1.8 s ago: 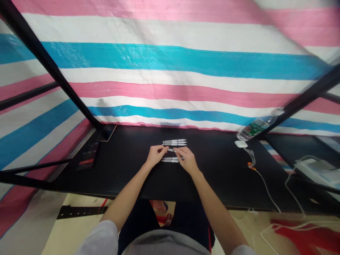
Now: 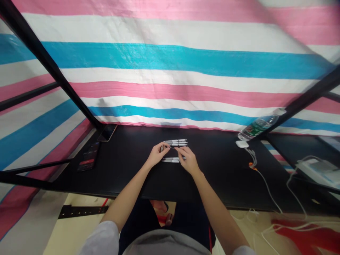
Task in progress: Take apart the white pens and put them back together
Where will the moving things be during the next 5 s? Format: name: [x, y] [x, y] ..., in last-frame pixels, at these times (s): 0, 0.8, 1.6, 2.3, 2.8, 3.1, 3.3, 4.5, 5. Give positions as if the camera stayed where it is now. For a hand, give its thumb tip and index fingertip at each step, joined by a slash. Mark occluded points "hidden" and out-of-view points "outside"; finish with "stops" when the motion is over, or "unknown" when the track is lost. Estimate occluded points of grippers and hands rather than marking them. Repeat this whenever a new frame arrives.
white pen with grey grip: [175, 148] [193, 145] [195, 148] [191, 145] [193, 146] [182, 152] stops
left hand: [170, 148]/[170, 148] [160, 140]/[159, 142] [162, 142]/[160, 144] [162, 142]/[161, 144] [165, 144]/[164, 145] [169, 148]/[169, 147] [170, 149]/[170, 148] [166, 144]/[165, 145] [166, 145]/[166, 146]
right hand: [180, 152]/[173, 148] [191, 144]/[192, 140] [194, 143]/[195, 143] [189, 146]/[190, 146] [190, 146]/[190, 146] [180, 152]/[178, 149] stops

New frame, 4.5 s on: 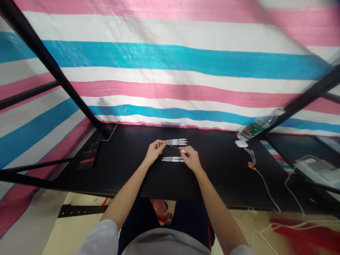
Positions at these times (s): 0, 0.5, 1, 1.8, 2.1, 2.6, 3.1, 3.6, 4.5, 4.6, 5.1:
white pen with grey grip: [183, 152] [183, 152] [183, 152] [191, 149] [191, 149] [191, 149] [190, 149] [187, 149] [180, 152] [180, 152] [191, 147]
left hand: [166, 143]/[165, 144] [166, 144]/[166, 145] [169, 147]/[169, 148] [162, 141]/[159, 144] [161, 140]/[159, 143] [162, 141]/[163, 140] [165, 145]/[162, 143] [166, 145]/[165, 144] [171, 151]/[170, 149] [171, 151]/[171, 150] [168, 147]/[168, 145]
right hand: [182, 151]/[177, 150] [181, 151]/[177, 150] [181, 151]/[177, 149] [189, 146]/[185, 145] [188, 147]/[184, 145] [188, 147]/[184, 145] [188, 147]/[184, 145] [186, 147]/[181, 146] [179, 151]/[176, 147] [179, 152]/[175, 147] [188, 146]/[188, 146]

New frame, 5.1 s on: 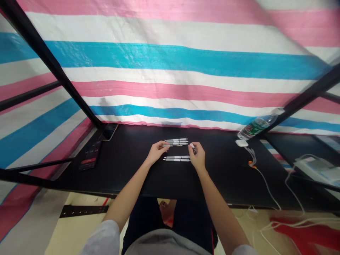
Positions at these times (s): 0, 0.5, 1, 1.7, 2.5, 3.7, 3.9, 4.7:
white pen with grey grip: [192, 147] [190, 146] [190, 146] [183, 147] [176, 150] [176, 148] stops
right hand: [189, 146]/[189, 146] [189, 146]/[186, 144] [188, 146]/[186, 145] [184, 148]/[181, 143] [179, 151]/[176, 148] [183, 147]/[180, 148] [184, 146]/[181, 148] [188, 145]/[184, 146]

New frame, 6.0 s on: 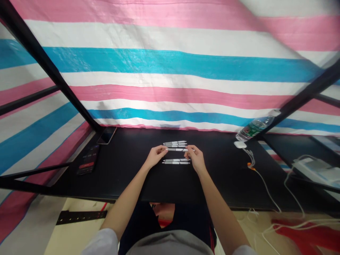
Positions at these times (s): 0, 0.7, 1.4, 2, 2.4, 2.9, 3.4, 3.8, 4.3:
white pen with grey grip: [177, 149] [178, 150] [198, 152] [198, 152] [198, 152] [192, 154] [184, 156] [179, 154] [177, 155]
left hand: [168, 150]/[168, 150] [168, 151]/[168, 154] [166, 147]/[169, 151] [167, 148]/[169, 152] [167, 148]/[169, 152] [171, 154]/[172, 151] [176, 158]/[176, 159] [170, 154]/[169, 155] [169, 155]/[170, 156]
right hand: [187, 147]/[186, 148] [188, 146]/[186, 149] [207, 143]/[205, 145] [213, 145]/[209, 154] [214, 146]/[209, 154] [207, 143]/[205, 157] [192, 145]/[196, 157] [189, 147]/[187, 146] [186, 150]/[183, 151]

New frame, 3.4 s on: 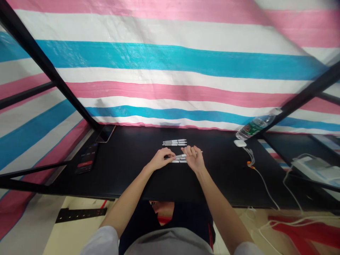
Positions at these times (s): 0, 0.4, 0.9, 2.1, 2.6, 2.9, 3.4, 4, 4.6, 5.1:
white pen with grey grip: [184, 155] [179, 152] [177, 154] stops
left hand: [176, 157]/[176, 158] [170, 152]/[169, 153] [169, 153]/[170, 154] [162, 147]/[163, 144] [163, 147]/[164, 144] [164, 147]/[166, 147] [168, 147]/[169, 147] [167, 148]/[169, 147] [170, 146]/[171, 145] [167, 142]/[167, 150]
right hand: [192, 144]/[196, 155] [189, 145]/[187, 145] [186, 149]/[183, 150] [188, 147]/[186, 144] [188, 146]/[186, 144] [188, 146]/[185, 145] [187, 143]/[185, 143] [185, 145]/[183, 145] [182, 145]/[180, 147] [180, 147]/[178, 146]

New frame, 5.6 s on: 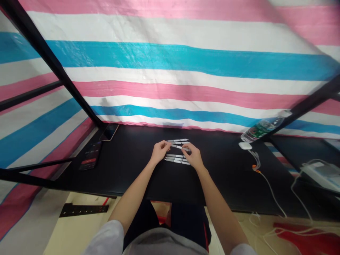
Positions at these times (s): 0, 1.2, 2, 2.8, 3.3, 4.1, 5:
white pen with grey grip: [177, 147] [178, 148] [178, 147] [182, 147] [179, 146] [192, 141] [193, 144]
left hand: [171, 143]/[171, 146] [172, 144]/[170, 149] [173, 145]/[171, 149] [158, 136]/[159, 140] [173, 145]/[173, 146] [164, 138]/[162, 139] [165, 139]/[164, 140]
right hand: [183, 148]/[181, 148] [181, 149]/[178, 148] [180, 149]/[177, 147] [183, 148]/[178, 145] [181, 150]/[176, 146] [192, 142]/[189, 138] [191, 142]/[192, 140]

